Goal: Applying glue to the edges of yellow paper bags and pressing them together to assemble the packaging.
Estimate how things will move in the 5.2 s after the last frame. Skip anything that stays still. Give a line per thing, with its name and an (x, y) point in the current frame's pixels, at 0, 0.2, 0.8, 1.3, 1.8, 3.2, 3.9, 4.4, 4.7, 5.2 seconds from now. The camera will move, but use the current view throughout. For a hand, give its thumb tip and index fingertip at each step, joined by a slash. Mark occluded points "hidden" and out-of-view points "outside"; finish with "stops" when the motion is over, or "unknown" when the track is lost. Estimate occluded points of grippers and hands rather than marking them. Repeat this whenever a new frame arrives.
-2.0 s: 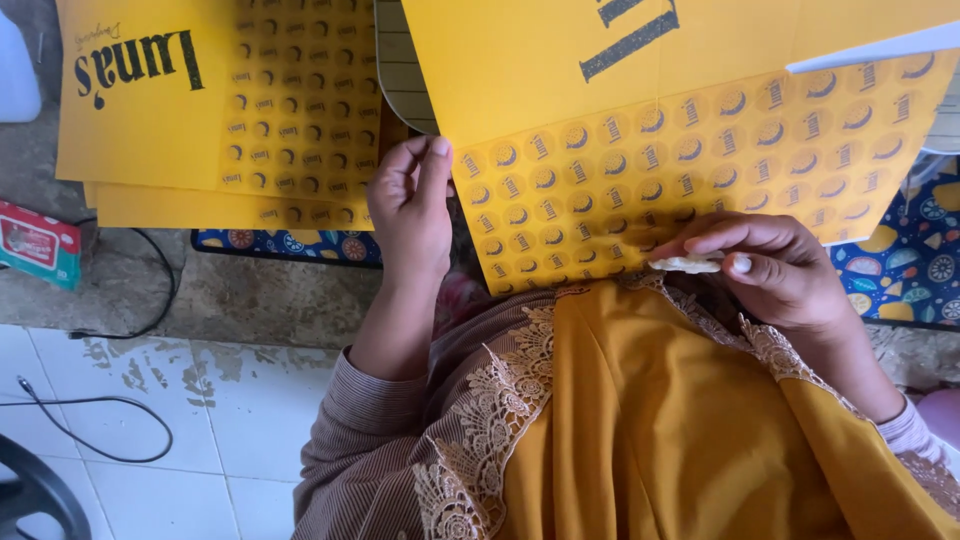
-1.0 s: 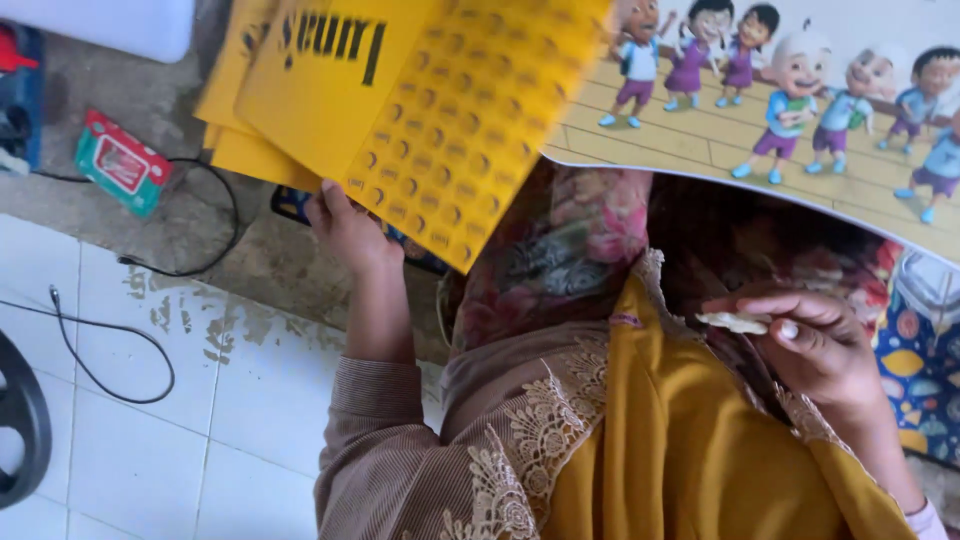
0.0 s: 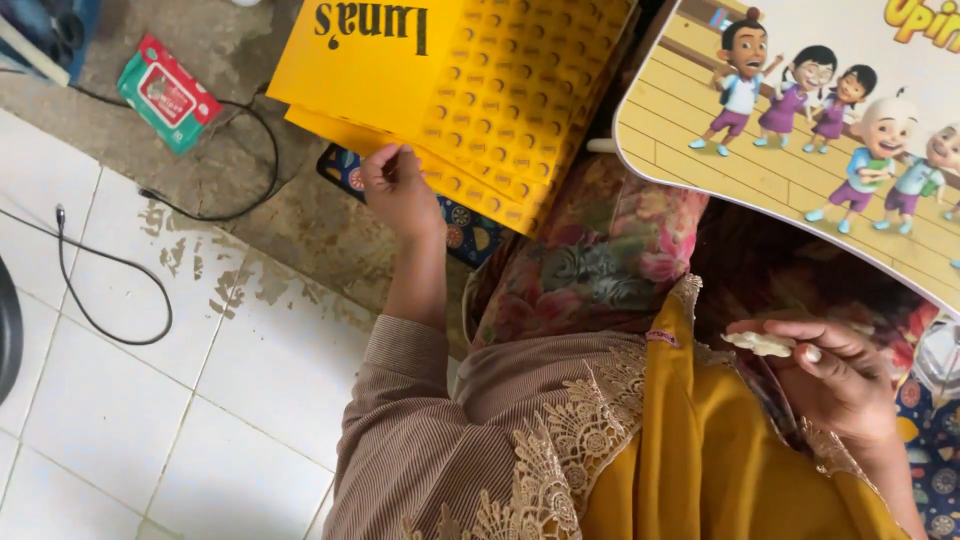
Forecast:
yellow Luna's paper bag: hidden hidden outside outside outside (846, 96) outside outside outside outside
small white tissue wad: (759, 343) (761, 333) hidden hidden hidden outside outside stops
left hand: (405, 151)/(399, 149) (449, 151)/(444, 151) (762, 170)/(775, 167) (929, 333)/(954, 336) outside (620, 235)/(685, 175) (645, 120)/(671, 95) (504, 110)/(496, 85) (536, 52)/(583, 45) (603, 79)/(622, 36)
right hand: (803, 362)/(779, 334) (804, 351)/(782, 322) outside outside (955, 424)/outside outside (932, 290)/outside outside (910, 365)/(914, 373) (932, 385)/(921, 382)

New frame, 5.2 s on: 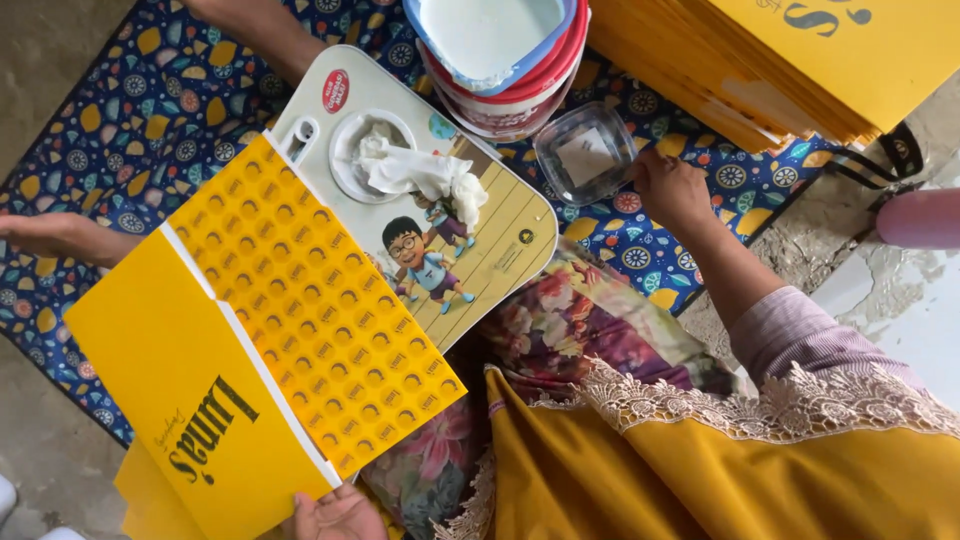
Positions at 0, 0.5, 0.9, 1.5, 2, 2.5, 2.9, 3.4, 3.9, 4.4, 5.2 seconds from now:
yellow Luna's paper bag: (262, 342) (254, 348) (261, 354) (256, 355) (262, 350) (256, 351) (251, 363) (287, 465) (279, 486) (275, 496) (279, 485)
glue swab stick: (612, 165) (452, 93) (408, 103) (403, 110) (398, 87) (357, 111) outside outside outside outside outside
left hand: (302, 502)/(284, 467) (297, 514)/(283, 483) (306, 516)/(268, 486) (304, 512)/(271, 487) (307, 509)/(274, 492) (302, 505)/(275, 494) (324, 481)/(278, 483) (355, 533)/outside (348, 536)/outside (343, 537)/outside (353, 528)/outside
right hand: (640, 167)/(640, 169) (560, 32)/(564, 34) (519, 33)/(519, 36) (531, 19)/(532, 19) outside (505, 8)/(512, 2) (440, 232)/(436, 232) (406, 441)/(402, 434) (407, 440)/(402, 439) (426, 454)/(423, 454) (416, 426)/(415, 426)

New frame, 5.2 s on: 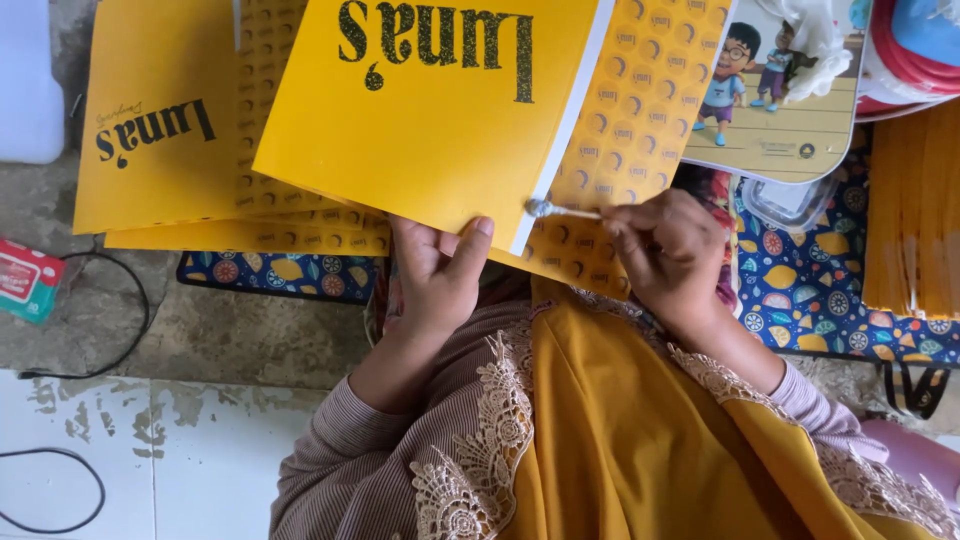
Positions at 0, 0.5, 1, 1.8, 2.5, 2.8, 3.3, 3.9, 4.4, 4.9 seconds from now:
yellow Luna's paper bag: (502, 112) (504, 112) (504, 117) (507, 123) (508, 129) (509, 129) (506, 137) stops
glue swab stick: (567, 212) (563, 222) (590, 189) (562, 227) (598, 169) (597, 166) (584, 187) (596, 169) (606, 151) (612, 145)
left hand: (485, 226)/(436, 168) (483, 230)/(439, 173) (479, 243)/(463, 214) (474, 246)/(450, 207) (471, 253)/(462, 227) (469, 257)/(456, 214) (460, 265)/(440, 222) (461, 268)/(444, 232) (463, 272)/(446, 230) (458, 273)/(447, 254)
right hand: (614, 221)/(611, 220) (614, 227)/(608, 227) (641, 193)/(631, 187) (602, 229)/(615, 232) (646, 183)/(647, 185) (649, 173)/(642, 177) (637, 192)/(625, 193) (648, 177)/(637, 186) (653, 155)/(649, 165) (664, 146)/(654, 158)

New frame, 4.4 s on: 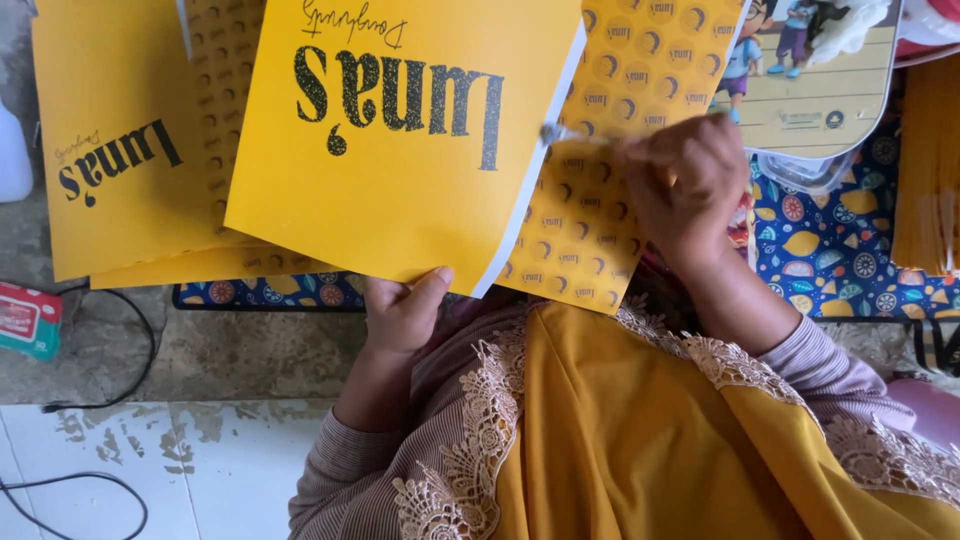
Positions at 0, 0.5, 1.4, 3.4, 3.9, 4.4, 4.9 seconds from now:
yellow Luna's paper bag: (480, 135) (482, 127) (489, 111) (420, 66) (403, 78) (478, 87) (483, 88)
glue swab stick: (582, 138) (587, 131) (599, 89) outside outside (660, 63) (622, 118)
left hand: (444, 276)/(421, 236) (439, 277)/(425, 260) (430, 284)/(416, 260) (380, 281)/(352, 206) (372, 272)/(351, 222) (414, 289)/(380, 230) (416, 289)/(398, 251)
right hand: (632, 138)/(628, 151) (645, 128)/(633, 143) (636, 96)/(645, 113) outside outside (707, 76)/(723, 70) (684, 111)/(682, 121)

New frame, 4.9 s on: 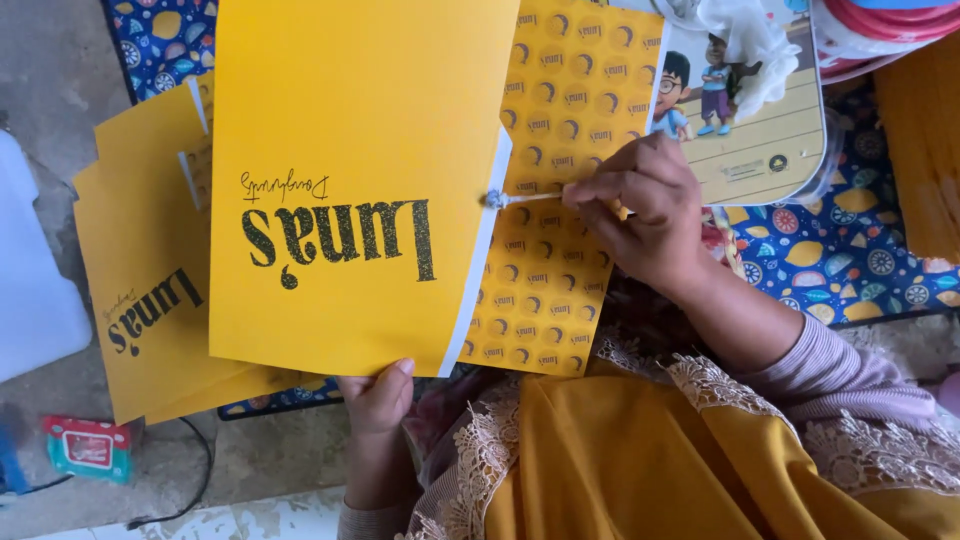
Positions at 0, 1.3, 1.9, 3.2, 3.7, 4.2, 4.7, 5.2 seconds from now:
yellow Luna's paper bag: (427, 187) (430, 190) (433, 189) (440, 196) (433, 212) (433, 207) (427, 208) (412, 217)
glue swab stick: (525, 198) (515, 249) (531, 184) (503, 316) (542, 151) (530, 193) (503, 296) (499, 312)
left hand: (406, 368)/(379, 340) (409, 370)/(370, 333) (410, 369)/(391, 360) (424, 357)/(388, 319) (419, 371)/(395, 350) (420, 359)/(403, 356) (424, 341)/(391, 322) (421, 335)/(400, 338)
right hand: (577, 180)/(574, 190) (563, 227)/(564, 235) (584, 178)/(580, 185) (551, 299)/(548, 306) (588, 155)/(588, 156) (584, 194)/(580, 203) (548, 284)/(543, 292) (543, 298)/(539, 307)

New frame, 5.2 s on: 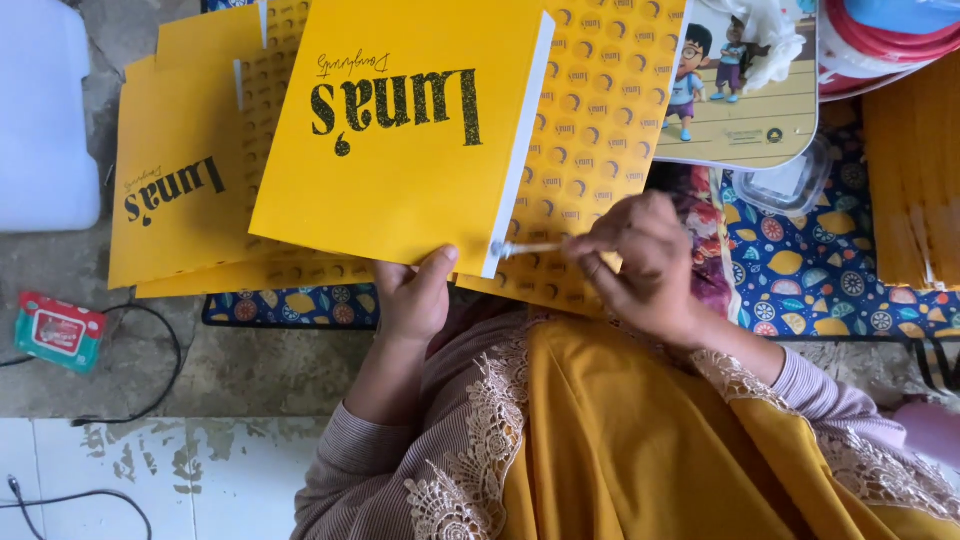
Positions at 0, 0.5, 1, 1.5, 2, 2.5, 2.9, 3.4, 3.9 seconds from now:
yellow Luna's paper bag: (473, 132) (470, 116) stops
glue swab stick: (531, 247) (527, 276) (542, 236) (527, 258) (537, 239) (535, 240) (535, 256) (525, 268) (538, 237)
left hand: (451, 254)/(433, 249) (452, 245)/(429, 211) (473, 218)/(432, 185) (476, 218)/(431, 189) stops
right hand: (577, 241)/(572, 248) (573, 265)/(570, 270) (590, 225)/(584, 243) (571, 250)/(563, 261) (581, 238)/(575, 254) (581, 236)/(577, 255) (579, 249)/(581, 265) (571, 254)/(568, 262) (580, 232)/(576, 235)

